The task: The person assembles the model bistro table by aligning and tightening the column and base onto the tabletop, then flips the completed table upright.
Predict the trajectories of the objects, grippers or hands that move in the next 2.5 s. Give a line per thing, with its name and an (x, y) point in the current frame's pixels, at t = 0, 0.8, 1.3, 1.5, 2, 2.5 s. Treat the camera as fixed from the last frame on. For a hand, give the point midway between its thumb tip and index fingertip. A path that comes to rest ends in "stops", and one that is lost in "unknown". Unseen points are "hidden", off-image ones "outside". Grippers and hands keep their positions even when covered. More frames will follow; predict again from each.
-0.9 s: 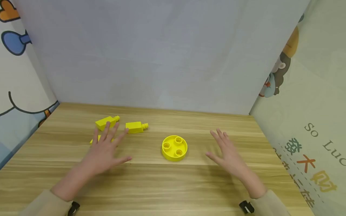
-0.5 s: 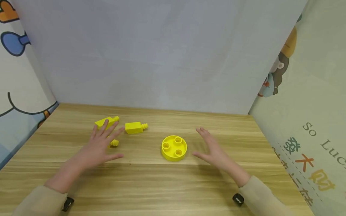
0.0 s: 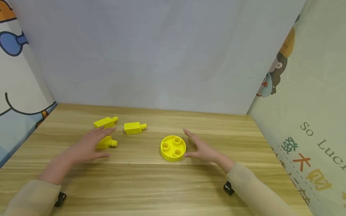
yellow square leg with threaded tip: (104, 142) (101, 142) (104, 140) (107, 137) (118, 130) (131, 128)
left hand: (116, 140) (102, 140) (103, 138) (106, 136) (115, 128) (128, 125)

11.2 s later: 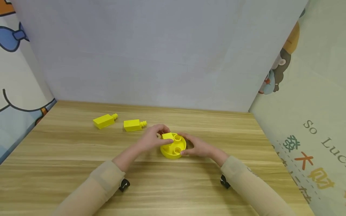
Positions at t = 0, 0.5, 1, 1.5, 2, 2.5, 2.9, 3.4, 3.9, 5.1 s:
yellow square leg with threaded tip: (168, 140) (164, 137) (163, 135) (163, 135) (162, 134) (162, 134) (162, 134) (162, 134) (162, 134) (163, 138)
left hand: (170, 136) (165, 131) (166, 130) (163, 132) (162, 129) (162, 129) (162, 129) (145, 119) (132, 117) (129, 118)

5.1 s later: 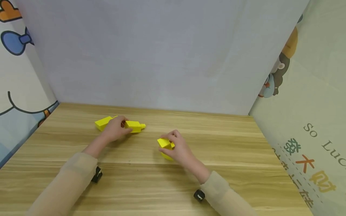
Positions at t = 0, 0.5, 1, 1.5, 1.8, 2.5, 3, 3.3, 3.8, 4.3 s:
round yellow tabletop with three sockets: (170, 150) (170, 147) (168, 146) (168, 146) (168, 145) (169, 144) stops
yellow square leg with threaded tip: (165, 145) (168, 148) (174, 148) (177, 146) (178, 144) (179, 142) (179, 138) stops
yellow square leg with threaded tip: (134, 127) (137, 126) (141, 128) (148, 132) (152, 133) (160, 133) (164, 134) (165, 136) stops
left hand: (131, 125) (133, 125) (139, 126) (148, 128) (153, 128) (160, 129) (165, 130) (166, 133) stops
right hand: (159, 142) (164, 145) (171, 145) (176, 143) (176, 140) (177, 137) (177, 132) stops

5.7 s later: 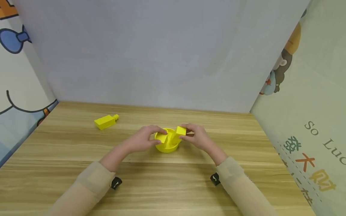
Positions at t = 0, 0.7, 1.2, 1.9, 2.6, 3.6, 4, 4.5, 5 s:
left hand: (163, 136) (162, 134) (161, 137) (159, 133) (159, 130) (161, 130) (162, 129) stops

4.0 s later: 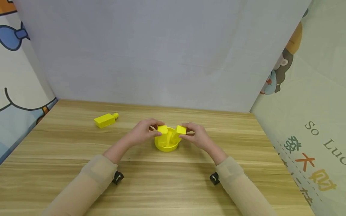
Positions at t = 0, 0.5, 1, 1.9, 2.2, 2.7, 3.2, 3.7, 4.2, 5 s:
left hand: (162, 128) (163, 127) (164, 129) (166, 132) (165, 132) (167, 130) (168, 133) (167, 135) (165, 135) (164, 133)

